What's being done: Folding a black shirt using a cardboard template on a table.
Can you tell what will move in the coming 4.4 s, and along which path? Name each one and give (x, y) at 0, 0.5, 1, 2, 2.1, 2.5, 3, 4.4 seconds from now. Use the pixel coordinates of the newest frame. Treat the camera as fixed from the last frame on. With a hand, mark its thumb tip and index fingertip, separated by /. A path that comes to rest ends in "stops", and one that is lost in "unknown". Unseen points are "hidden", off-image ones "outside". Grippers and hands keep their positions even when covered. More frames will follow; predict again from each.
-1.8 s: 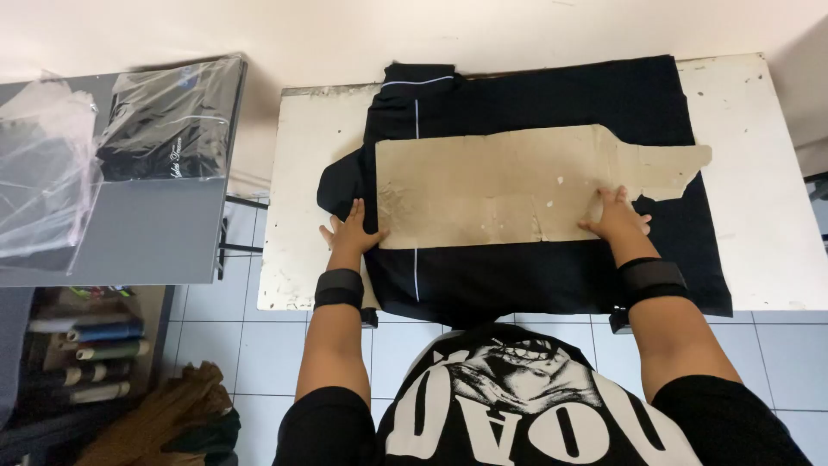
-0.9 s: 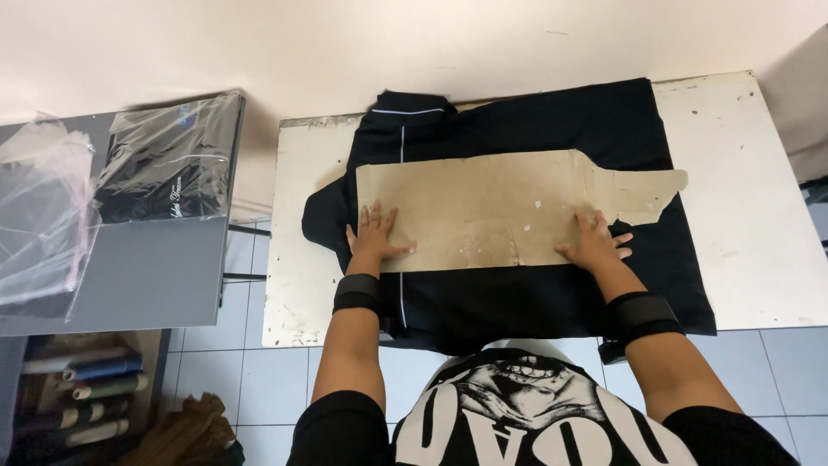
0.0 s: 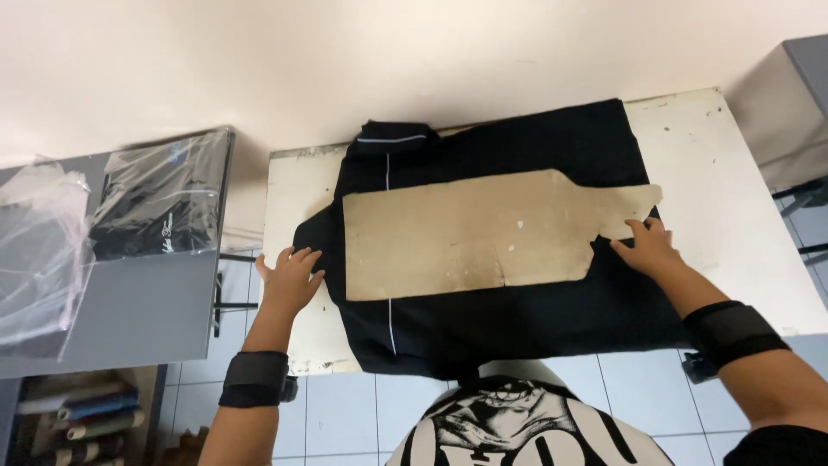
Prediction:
black shirt with white piping: (492, 239) (495, 254) (496, 262) (497, 286) (499, 283) (500, 274) (492, 283) (489, 275)
brown cardboard folding template: (481, 233) (499, 286) stops
left hand: (320, 274)/(317, 252) (389, 188)/(389, 152) (372, 154)/(367, 137) (400, 364)/(399, 352) (407, 363)/(404, 355) (382, 271)/(376, 260) (365, 232)/(364, 209) (364, 240)/(354, 214)
right hand: (608, 244)/(626, 218) (626, 150)/(620, 138) (619, 141)/(610, 131) (645, 267)/(632, 252) (646, 270)/(633, 249) (577, 219)/(583, 194) (612, 217)/(617, 192) (587, 242)/(596, 211)

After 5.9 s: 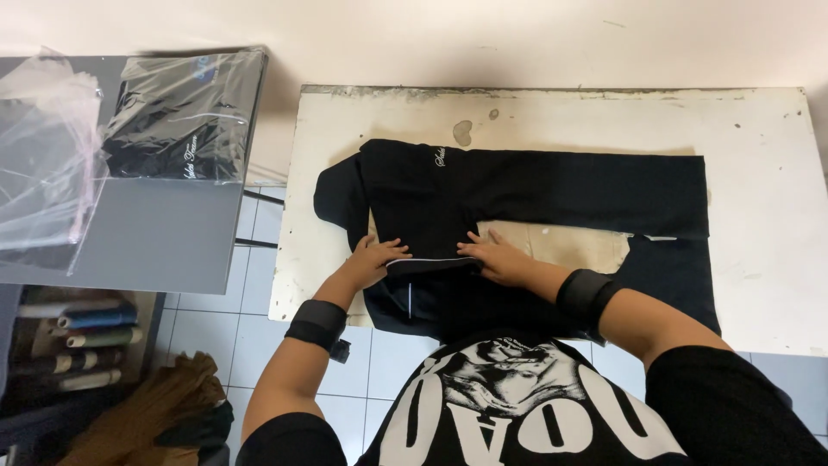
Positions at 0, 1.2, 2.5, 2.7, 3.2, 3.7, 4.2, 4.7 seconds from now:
black shirt with white piping: (517, 227) (533, 235) (506, 241) (502, 240) (515, 249) (534, 249) (524, 225) (504, 210)
left hand: (384, 269)/(410, 256) (432, 226)/(427, 176) (417, 340)/(398, 318) (412, 363)/(402, 347) (408, 370)/(417, 363) (427, 385)/(441, 371) (441, 357)/(441, 359) (395, 201)/(395, 199)
right hand: (486, 271)/(461, 252) (450, 232)/(453, 189) (684, 330)/(676, 328) (677, 334)/(667, 331) (593, 348)/(587, 339) (694, 324)/(710, 317) (710, 286)/(712, 281) (687, 240)/(691, 233)

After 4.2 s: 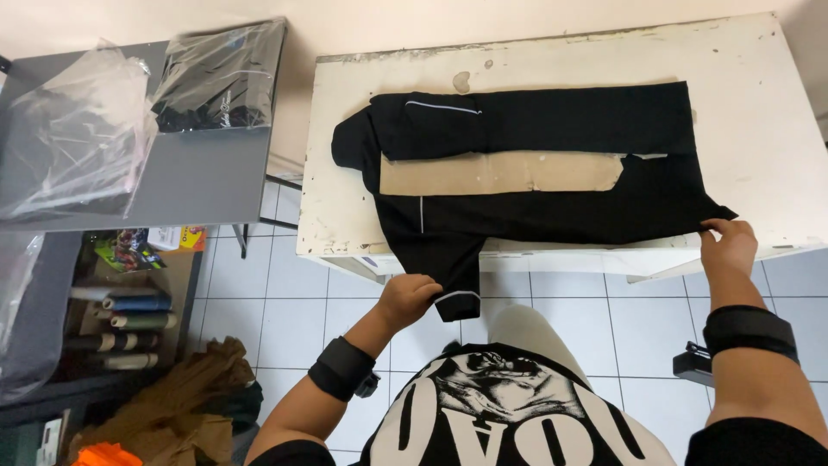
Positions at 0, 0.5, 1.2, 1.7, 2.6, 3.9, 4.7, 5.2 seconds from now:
black shirt with white piping: (517, 175) (499, 165) (496, 176) (520, 167) (516, 159) (519, 140) (513, 158) (512, 176)
left hand: (439, 290)/(438, 289) (395, 150)/(395, 149) (377, 114)/(373, 116) (391, 220)/(380, 199) (400, 204)/(390, 202) (399, 214)/(388, 204) (381, 209)/(373, 214) (371, 208)/(367, 211)
right hand: (700, 235)/(703, 229) (676, 192)/(681, 186) (646, 172)/(659, 172) (626, 157)/(640, 144) (465, 115)/(482, 99) (479, 87)/(482, 74) (697, 178)/(709, 179) (703, 216)/(705, 222)

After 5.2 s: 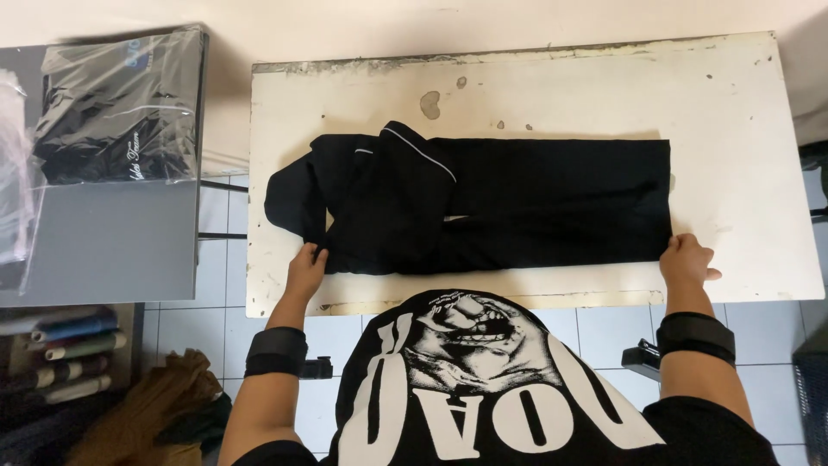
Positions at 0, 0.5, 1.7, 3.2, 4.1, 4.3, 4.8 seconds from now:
left hand: (327, 250)/(323, 251) (332, 246)/(323, 250) (346, 225)/(335, 227) (370, 228)/(367, 178) (388, 223)/(391, 201) (384, 213)/(389, 204) (383, 218)/(383, 184)
right hand: (672, 237)/(674, 241) (669, 251)/(676, 253) (584, 207)/(593, 188) (407, 245)/(377, 250) (432, 227)/(455, 205) (438, 228)/(463, 208) (437, 238)/(432, 205)

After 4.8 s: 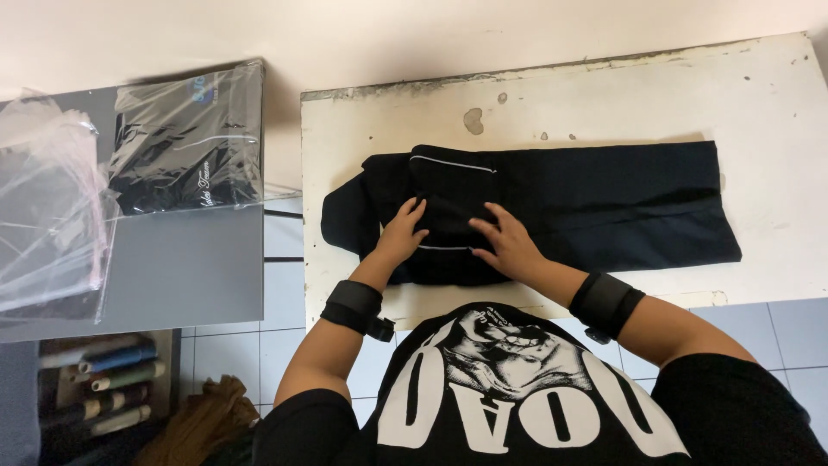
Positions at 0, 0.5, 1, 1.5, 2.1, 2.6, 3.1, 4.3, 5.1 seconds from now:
black shirt with white piping: (530, 211) (538, 215) (541, 223) (547, 216) (545, 213) (520, 216) (522, 216) (595, 213) (605, 223)
left hand: (426, 233)/(425, 200) (403, 215)/(398, 185) (421, 187)/(400, 149) (427, 219)/(435, 195) (398, 213)/(393, 194) (369, 257)/(331, 263) (383, 252)/(383, 249) (546, 272)/(576, 258) (526, 249)/(537, 218)
right hand: (481, 249)/(475, 217) (486, 224)/(485, 208) (486, 197)/(481, 178) (490, 260)/(469, 236) (503, 258)/(487, 233) (642, 241)/(676, 216) (407, 295)/(396, 231) (653, 241)/(630, 222) (662, 257)/(631, 243)

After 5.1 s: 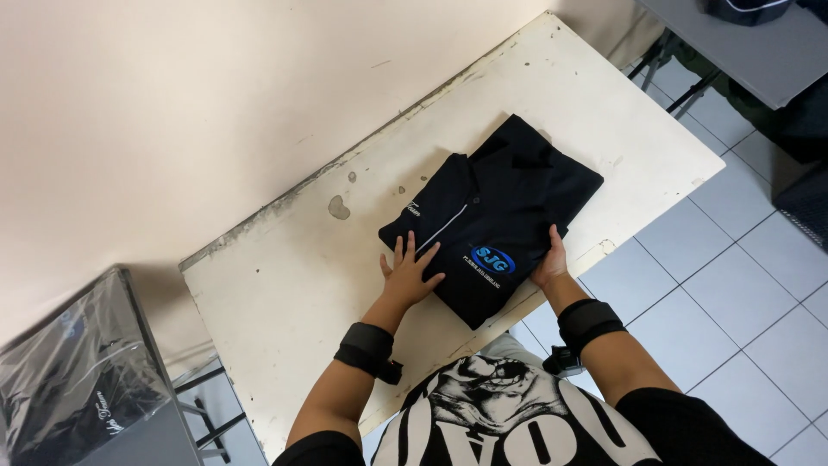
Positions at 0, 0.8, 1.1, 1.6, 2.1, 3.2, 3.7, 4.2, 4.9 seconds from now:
black shirt with white piping: (494, 217) (487, 211) (484, 220) (410, 244) (403, 245) (395, 234) (404, 249) (438, 226) (429, 226)
left hand: (443, 278)/(437, 245) (473, 312)/(491, 292) (420, 302)/(416, 273) (235, 368)/(208, 367) (328, 374)/(317, 360) (317, 346)/(317, 344) (328, 343)/(340, 316) (329, 287)/(335, 294) (317, 309)/(316, 314)
right hand: (554, 221)/(527, 219) (539, 221)/(521, 218) (525, 218)/(507, 211) (378, 369)/(336, 348) (389, 290)/(348, 286) (383, 327)/(372, 330) (410, 291)/(376, 307) (401, 238)/(402, 221) (355, 225)/(339, 211)

